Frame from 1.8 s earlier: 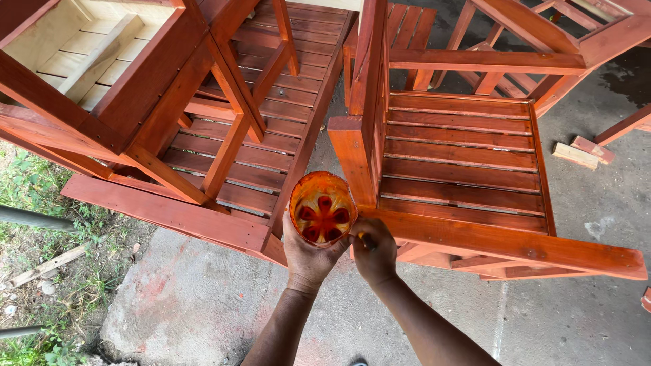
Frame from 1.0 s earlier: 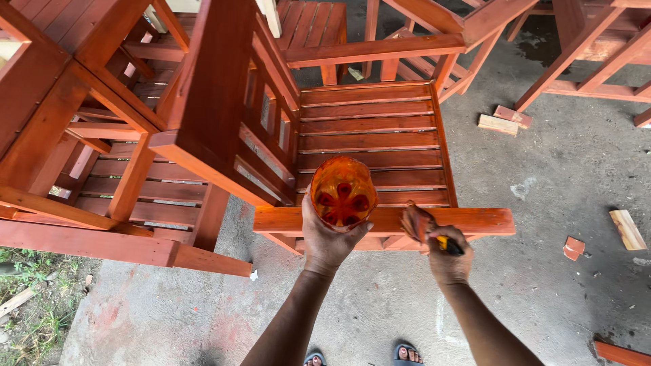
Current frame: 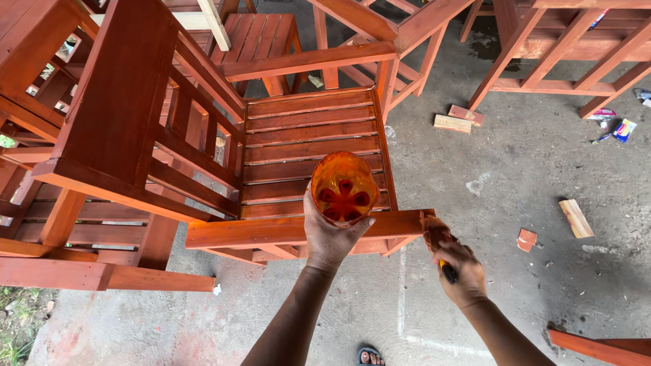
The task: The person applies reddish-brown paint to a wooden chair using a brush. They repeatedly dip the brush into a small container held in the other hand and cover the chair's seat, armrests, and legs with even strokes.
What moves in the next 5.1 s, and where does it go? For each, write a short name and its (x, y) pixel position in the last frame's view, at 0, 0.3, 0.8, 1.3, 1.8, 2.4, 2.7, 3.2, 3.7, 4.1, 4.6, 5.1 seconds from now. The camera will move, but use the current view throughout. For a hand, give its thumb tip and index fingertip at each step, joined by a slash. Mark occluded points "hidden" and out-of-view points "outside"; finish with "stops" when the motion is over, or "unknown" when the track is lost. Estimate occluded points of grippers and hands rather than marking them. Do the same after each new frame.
cut plastic bottle paint cup: (344, 189) (345, 190) (333, 192) (273, 206) (158, 236) (189, 225) (253, 205) (331, 195) (347, 195) (350, 197) (281, 215) (176, 242)
cloth-wrapped brush with yellow-black handle: (438, 247) (438, 225) (440, 240) (371, 241) (241, 254) (272, 228) (348, 227) (446, 222) (468, 233) (480, 232) (396, 233) (264, 235)
left hand: (375, 218)/(327, 180) (376, 219)/(329, 183) (365, 220)/(319, 185) (304, 231)/(257, 198) (187, 256)/(147, 227) (218, 250)/(179, 218) (278, 233)/(233, 194) (356, 224)/(313, 185) (373, 225)/(329, 185) (377, 227)/(331, 187) (310, 239)/(268, 209) (207, 261)/(165, 236)
right hand: (436, 256)/(434, 258) (438, 235)/(435, 235) (432, 240)/(432, 249) (364, 249)/(366, 249) (232, 258)/(231, 259) (270, 222)/(272, 223) (346, 223)/(352, 224) (441, 221)/(446, 223) (459, 227)/(468, 226) (470, 231)/(477, 230) (389, 240)/(388, 240) (263, 242)/(258, 243)

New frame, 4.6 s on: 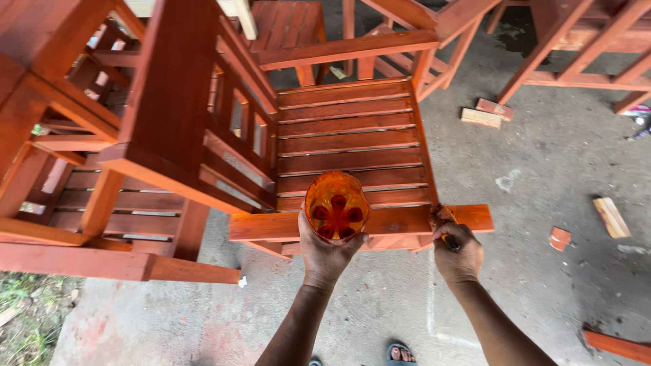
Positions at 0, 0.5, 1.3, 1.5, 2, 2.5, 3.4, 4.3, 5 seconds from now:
cut plastic bottle paint cup: (336, 207) (229, 234) (196, 252) (212, 249) (265, 254) (299, 273) (287, 284) (261, 267) (327, 257)
cloth-wrapped brush with yellow-black handle: (445, 229) (309, 228) (245, 201) (225, 199) (230, 277) (294, 301) (313, 286) (270, 245) (390, 240)
left hand: (367, 233)/(321, 201) (262, 254)/(217, 227) (224, 272)/(174, 247) (240, 264)/(184, 239) (292, 273)/(233, 233) (334, 298)/(271, 251) (307, 316)/(278, 269) (283, 277)/(253, 259) (344, 278)/(318, 250)
right hand: (436, 236)/(436, 236) (307, 235)/(303, 236) (237, 211)/(238, 206) (225, 216)/(223, 210) (244, 285)/(232, 288) (298, 312)/(293, 312) (315, 297)/(315, 297) (271, 250)/(277, 250) (389, 244)/(398, 246)

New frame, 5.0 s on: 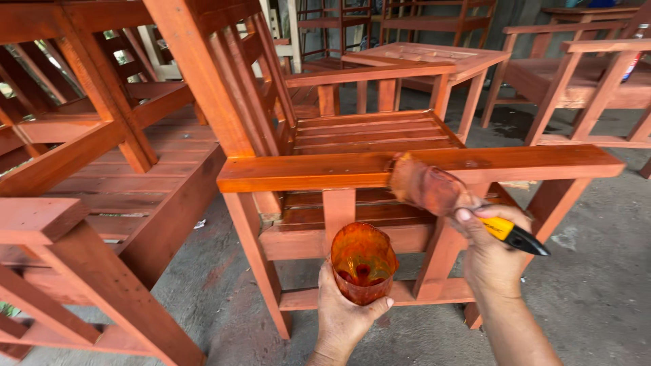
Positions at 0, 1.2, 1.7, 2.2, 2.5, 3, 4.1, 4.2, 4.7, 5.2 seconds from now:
cut plastic bottle paint cup: (362, 263) (353, 280) (291, 285) (260, 295) (280, 288) (308, 283) (390, 281) (404, 282) (436, 287) (435, 294)
cloth-wrapped brush with yellow-black handle: (466, 206) (560, 207) (337, 229) (237, 238) (350, 229) (354, 223) (587, 222) (617, 221) (604, 254) (556, 269)
left hand: (393, 299)/(346, 254) (378, 318)/(332, 263) (319, 314)/(276, 273) (302, 314)/(254, 274) (310, 317)/(263, 277) (335, 314)/(292, 270) (416, 320)/(372, 268) (431, 324)/(381, 264) (462, 332)/(409, 269) (459, 336)/(409, 280)
right hand: (464, 214)/(481, 214) (544, 201)/(556, 210) (325, 239)/(327, 239) (238, 254)/(231, 252) (339, 235)/(346, 236) (345, 235)/(346, 235) (585, 221)/(615, 224) (619, 219)/(649, 224) (624, 256)/(635, 260) (569, 272)/(581, 275)

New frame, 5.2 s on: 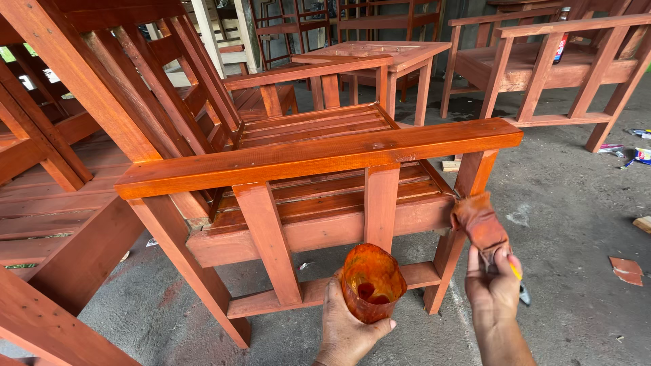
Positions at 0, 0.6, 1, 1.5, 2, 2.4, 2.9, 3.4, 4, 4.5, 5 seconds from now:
cut plastic bottle paint cup: (372, 283) (382, 288) (382, 296) (382, 314) (388, 316) (388, 312) (375, 310) (371, 311) (378, 315) (384, 303) (374, 311)
cloth-wrapped brush with yellow-black handle: (493, 244) (504, 230) (478, 287) (469, 325) (509, 264) (474, 326) (449, 330) (463, 322) (492, 273) (540, 207) (490, 288)
left hand: (395, 321)/(348, 271) (404, 328)/(356, 277) (403, 338)/(360, 286) (405, 355)/(362, 304) (412, 357)/(369, 303) (412, 350)/(369, 300) (397, 347)/(353, 300) (393, 349)/(350, 300) (402, 356)/(357, 298) (411, 347)/(361, 288) (399, 351)/(355, 301)
right hand: (505, 246)/(516, 247) (516, 229)/(523, 231) (487, 281)/(498, 286) (474, 316)/(481, 318) (512, 263)/(526, 265) (479, 324)/(487, 328) (451, 319)/(463, 328) (466, 315)/(474, 317) (500, 267)/(509, 270) (559, 203)/(575, 206) (503, 289)/(511, 289)

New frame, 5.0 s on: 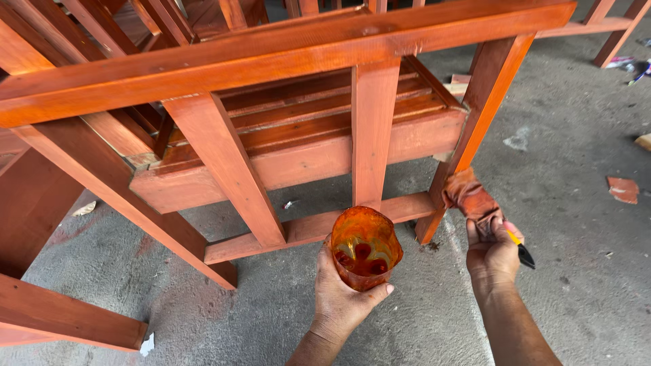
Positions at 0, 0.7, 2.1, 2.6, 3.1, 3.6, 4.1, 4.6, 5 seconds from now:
cut plastic bottle paint cup: (365, 248) (348, 255) (355, 256) (349, 237) (332, 232) (313, 243) stops
cloth-wrapped brush with yellow-black handle: (489, 216) (446, 262) (358, 277) (408, 218) (417, 172) (396, 240) (402, 185) (381, 232) (384, 228)
left hand: (392, 287)/(344, 238) (377, 292)/(328, 247) (379, 304)/(331, 235) (368, 285)/(332, 227) (361, 271)/(321, 228) (342, 280)/(298, 235) (350, 276)/(306, 232) stops
right hand: (503, 216)/(512, 215) (447, 248)/(458, 255) (355, 294)/(354, 285) (404, 232)/(403, 230) (415, 196)/(412, 196) (404, 259)/(400, 257) (410, 202)/(405, 199) (385, 242)/(383, 237) (389, 237)/(387, 234)

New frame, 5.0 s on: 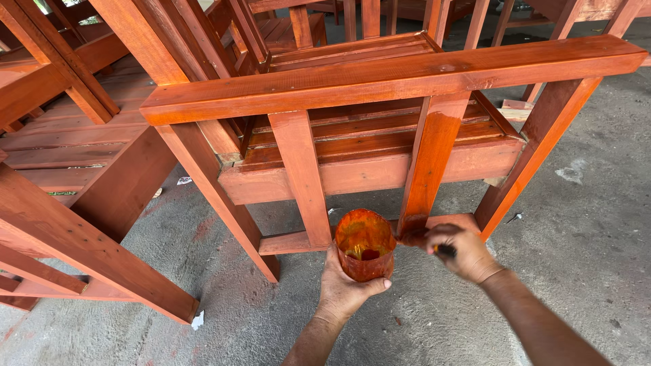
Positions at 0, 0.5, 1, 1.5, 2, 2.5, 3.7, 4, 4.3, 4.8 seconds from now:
cut plastic bottle paint cup: (364, 245) (367, 242) (361, 247) (367, 241) (372, 210) (357, 210) (303, 221) (321, 227) (365, 229) (386, 231)
cloth-wrapped brush with yellow-black handle: (427, 243) (463, 218) (427, 257) (437, 237) (479, 168) (529, 133) (147, 144) (301, 131) (508, 123) (584, 196)
left hand: (393, 283)/(351, 239) (394, 281)/(355, 235) (387, 282)/(346, 240) (395, 278)/(353, 232) (399, 250)/(360, 199) (385, 248)/(345, 200) (323, 258)/(287, 220) (346, 262)/(313, 220) (392, 268)/(354, 221) (414, 271)/(374, 223)
right hand: (431, 253)/(429, 249) (460, 233)/(458, 231) (430, 276)/(419, 270) (445, 251)/(439, 245) (482, 184)/(476, 180) (516, 148)/(517, 140) (154, 163)/(149, 161) (296, 146)/(301, 140) (492, 130)/(515, 129) (572, 194)/(585, 205)

